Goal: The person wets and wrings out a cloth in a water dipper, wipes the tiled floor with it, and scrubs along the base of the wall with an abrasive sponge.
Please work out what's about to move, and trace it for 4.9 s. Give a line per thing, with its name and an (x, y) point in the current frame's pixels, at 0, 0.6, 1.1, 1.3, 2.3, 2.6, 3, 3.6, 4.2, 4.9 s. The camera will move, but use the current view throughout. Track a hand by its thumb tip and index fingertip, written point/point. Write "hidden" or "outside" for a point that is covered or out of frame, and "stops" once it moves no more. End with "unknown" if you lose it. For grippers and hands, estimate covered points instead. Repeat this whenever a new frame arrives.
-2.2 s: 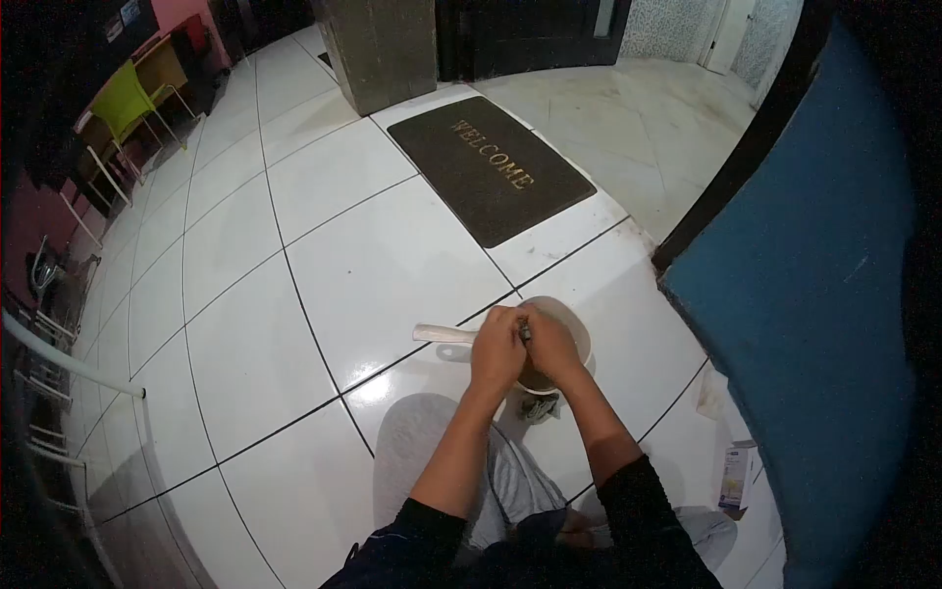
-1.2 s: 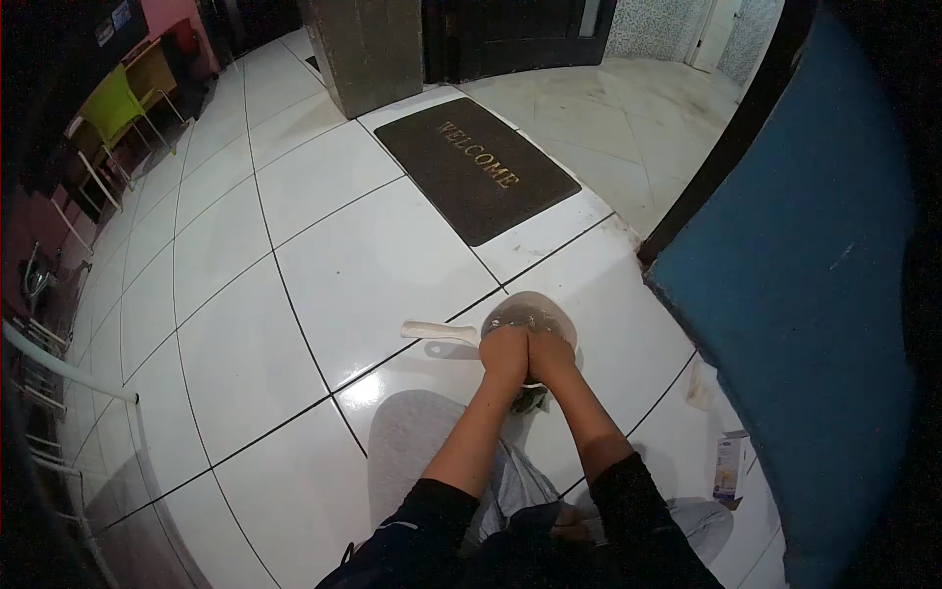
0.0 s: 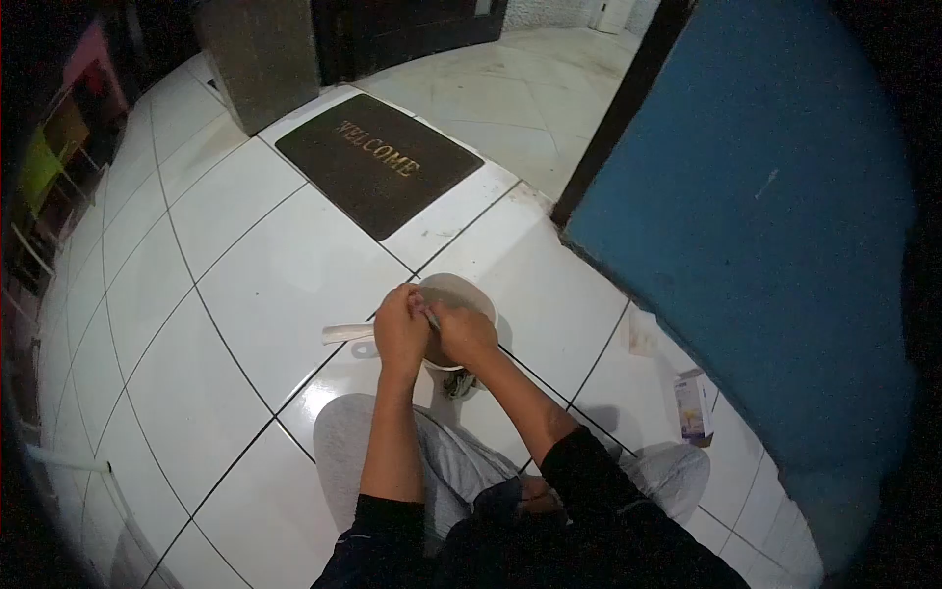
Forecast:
small grey folded cloth: (461, 383) (461, 383) (461, 383) (461, 383) (466, 389) (590, 413) (783, 520) (727, 546) (793, 477) (745, 397)
left hand: (413, 302)/(416, 291) (416, 299)/(419, 291) (421, 292)/(424, 284) (421, 291)/(423, 284) (432, 301)/(435, 294) (451, 331)/(455, 319) (480, 397)/(491, 377) (671, 442)/(689, 403) (596, 380)/(604, 358) (640, 389)/(648, 366)
right hand: (446, 325)/(441, 320) (430, 315)/(442, 325) (499, 345)/(501, 356) (504, 385)/(510, 391) (464, 402)/(465, 376) (598, 420)/(596, 403) (786, 534)/(791, 517) (740, 554)/(736, 542) (804, 485)/(803, 472) (764, 393)/(757, 385)

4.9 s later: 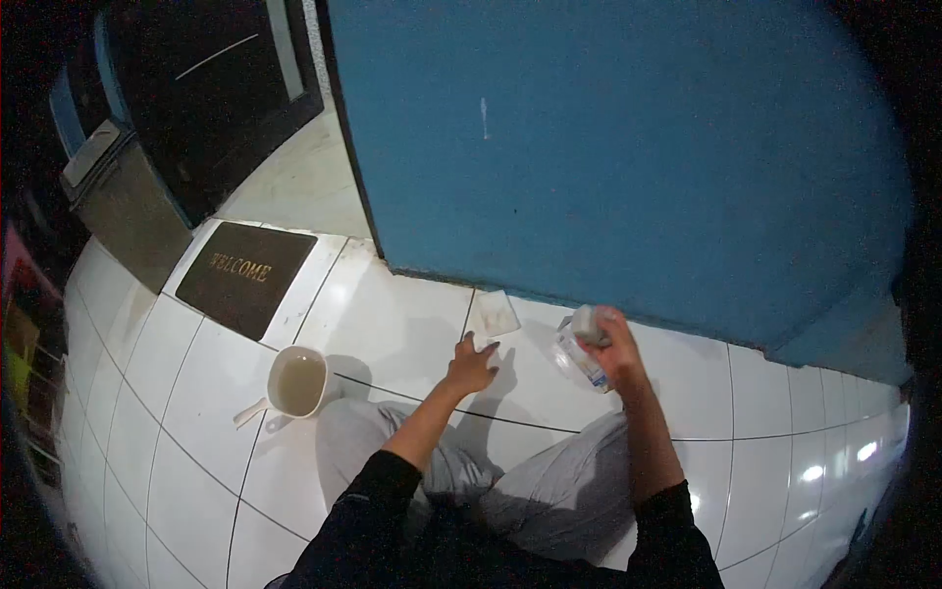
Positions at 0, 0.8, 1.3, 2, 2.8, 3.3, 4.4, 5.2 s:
small grey folded cloth: (590, 325) (565, 349) (564, 352) (515, 309) (505, 348) (509, 333) (500, 330) (497, 318)
stained white square sponge: (496, 314) (444, 329) (416, 349) stops
left hand: (496, 366)/(495, 342) (467, 355)/(465, 339) (436, 387)/(425, 371) (493, 400)/(490, 393) (485, 405)/(478, 401) (486, 407)/(477, 405) (486, 404)/(478, 403) (494, 404)/(484, 402)
right hand: (609, 311)/(603, 306) (565, 347)/(563, 333) (562, 344)/(567, 332) (515, 315)/(514, 300) (506, 351)/(505, 343) (505, 340)/(505, 328) (503, 335)/(500, 323) (502, 319)/(497, 312)

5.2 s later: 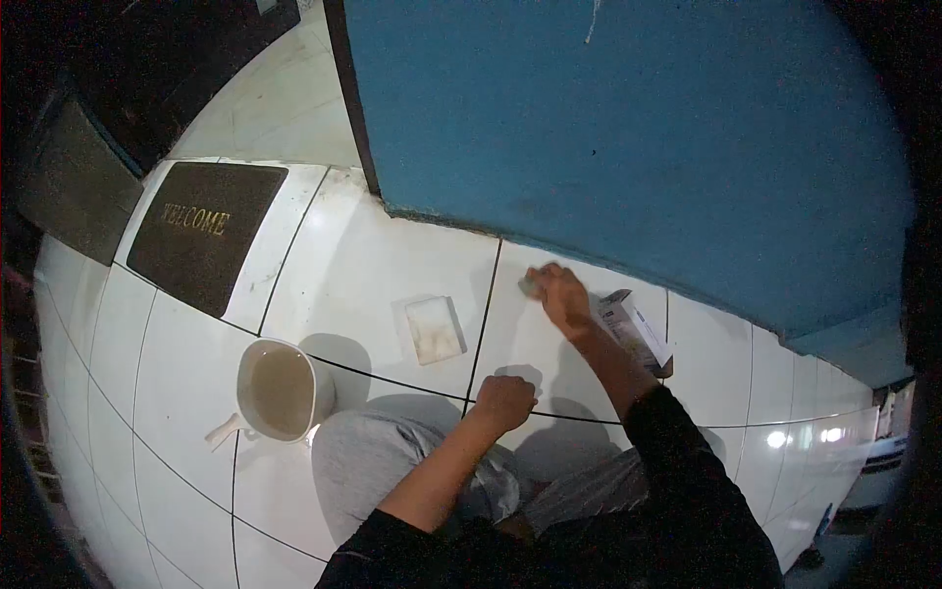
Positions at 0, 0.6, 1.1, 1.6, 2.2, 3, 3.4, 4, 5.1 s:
small grey folded cloth: (534, 283) (528, 262) (520, 259) (514, 257) (509, 248) (508, 301) (511, 265) (504, 280) (506, 287)
right hand: (539, 284)/(533, 274) (528, 266)/(525, 254) (524, 266)/(518, 248) (520, 262)/(513, 242) (514, 258)/(504, 239) (518, 310)/(508, 286) (515, 276)/(507, 255) (508, 293)/(514, 272) (506, 299)/(516, 282)

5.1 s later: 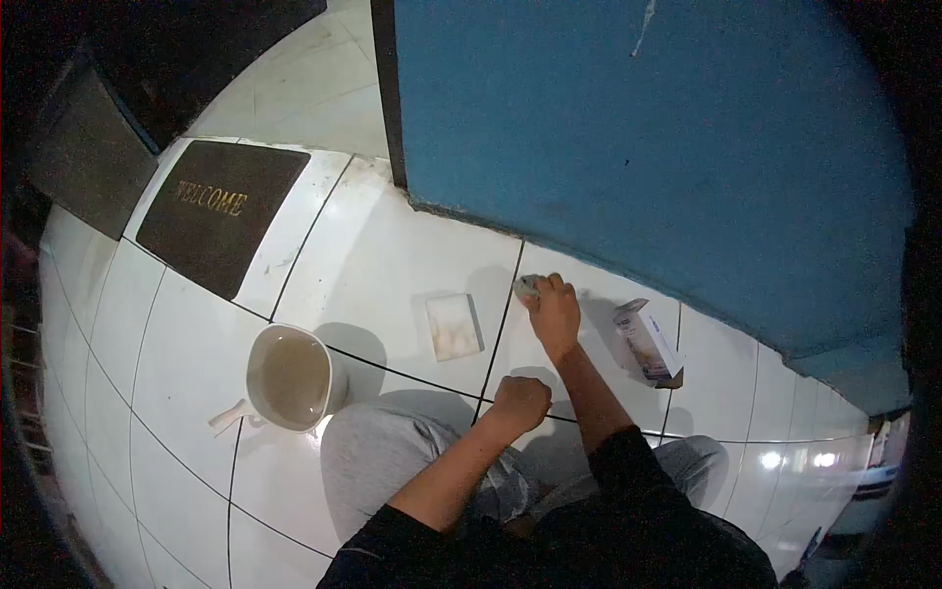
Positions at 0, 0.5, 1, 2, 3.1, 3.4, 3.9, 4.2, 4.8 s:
small grey folded cloth: (527, 289) (540, 286) (549, 285) (570, 280) (579, 300) (573, 325) (562, 337) (567, 311) (558, 328)
right hand: (526, 300)/(538, 284) (539, 292)/(549, 281) (549, 294)/(560, 280) (568, 287)/(580, 270) (579, 310)/(590, 295) (573, 336)/(583, 319) (561, 346)/(573, 323) (570, 323)/(578, 302) (557, 335)/(570, 323)

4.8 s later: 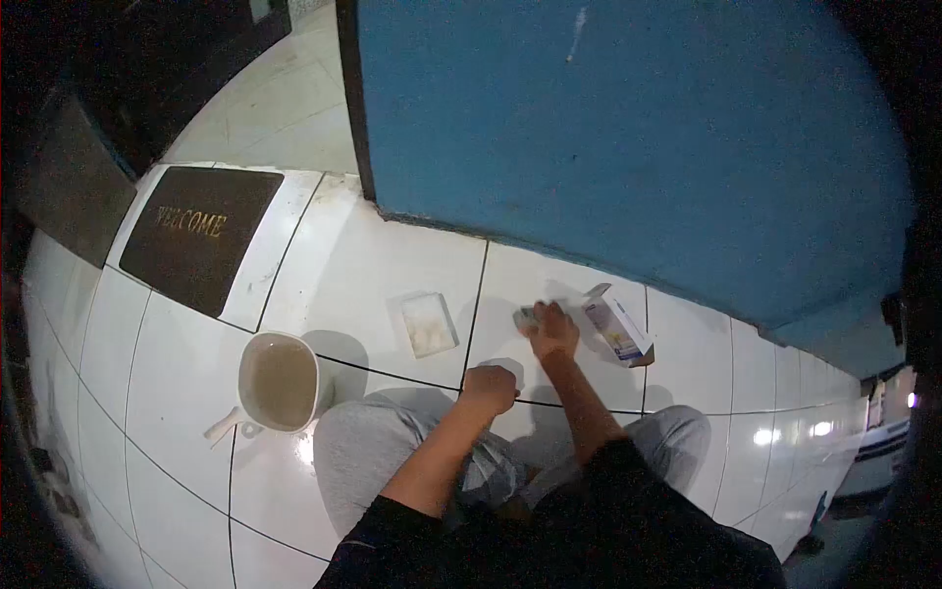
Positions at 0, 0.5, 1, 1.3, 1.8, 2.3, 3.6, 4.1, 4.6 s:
white plastic water dipper: (281, 383) (281, 383) (281, 383) (281, 383) (274, 384) (268, 405) (359, 351) (407, 330) (433, 296)
small grey folded cloth: (527, 318) (524, 315) (523, 307) (540, 379) (737, 401) (734, 507) (778, 466) (767, 413) (806, 325)
stained white square sponge: (430, 325) (430, 325) (430, 325) (430, 325) (430, 325) (430, 325) (430, 325) (454, 301) (479, 276)
left hand: (517, 396)/(500, 390) (516, 396)/(500, 389) (507, 366)/(495, 361) (279, 354)/(258, 348) (247, 409)/(236, 415) (286, 466)/(258, 446) (342, 432)/(321, 413) (359, 400)/(350, 378) (387, 345)/(371, 322)
right hand: (527, 325)/(538, 312) (524, 324)/(536, 310) (522, 307)/(532, 300) (535, 381)/(554, 368) (737, 406)/(739, 394) (739, 512)/(735, 505) (784, 470)/(778, 467) (774, 417)/(770, 416) (817, 328)/(812, 322)

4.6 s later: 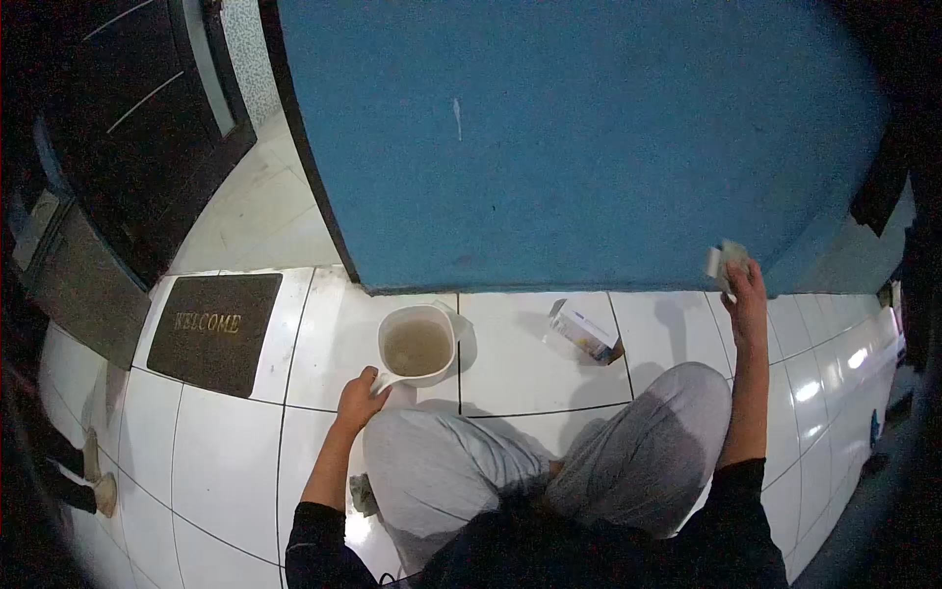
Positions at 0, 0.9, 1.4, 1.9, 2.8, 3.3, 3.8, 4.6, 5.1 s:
white plastic water dipper: (418, 345) (420, 341) (425, 335) (434, 326) (409, 330) (401, 327) (411, 322) stops
small grey folded cloth: (726, 264) (590, 313) (605, 305) (605, 313) (610, 318) (610, 317) (610, 290) stops
stained white square sponge: (452, 321) (452, 318) (458, 316) (459, 301) stops
small open cardboard box: (586, 331) (629, 299) (635, 294) stops
left hand: (389, 388)/(373, 373) (407, 381)/(376, 367) (413, 370)/(382, 365) (436, 358)/(411, 362) (430, 365)/(408, 377) (425, 360)/(404, 373) (449, 360)/(411, 342) (449, 359)/(426, 330) (427, 363)/(428, 336)
right hand: (734, 261)/(735, 259) (585, 320)/(594, 313) (603, 310)/(611, 302) (604, 318)/(613, 309) (608, 322)/(617, 315) (607, 322)/(617, 313) (605, 298)/(613, 280) stops

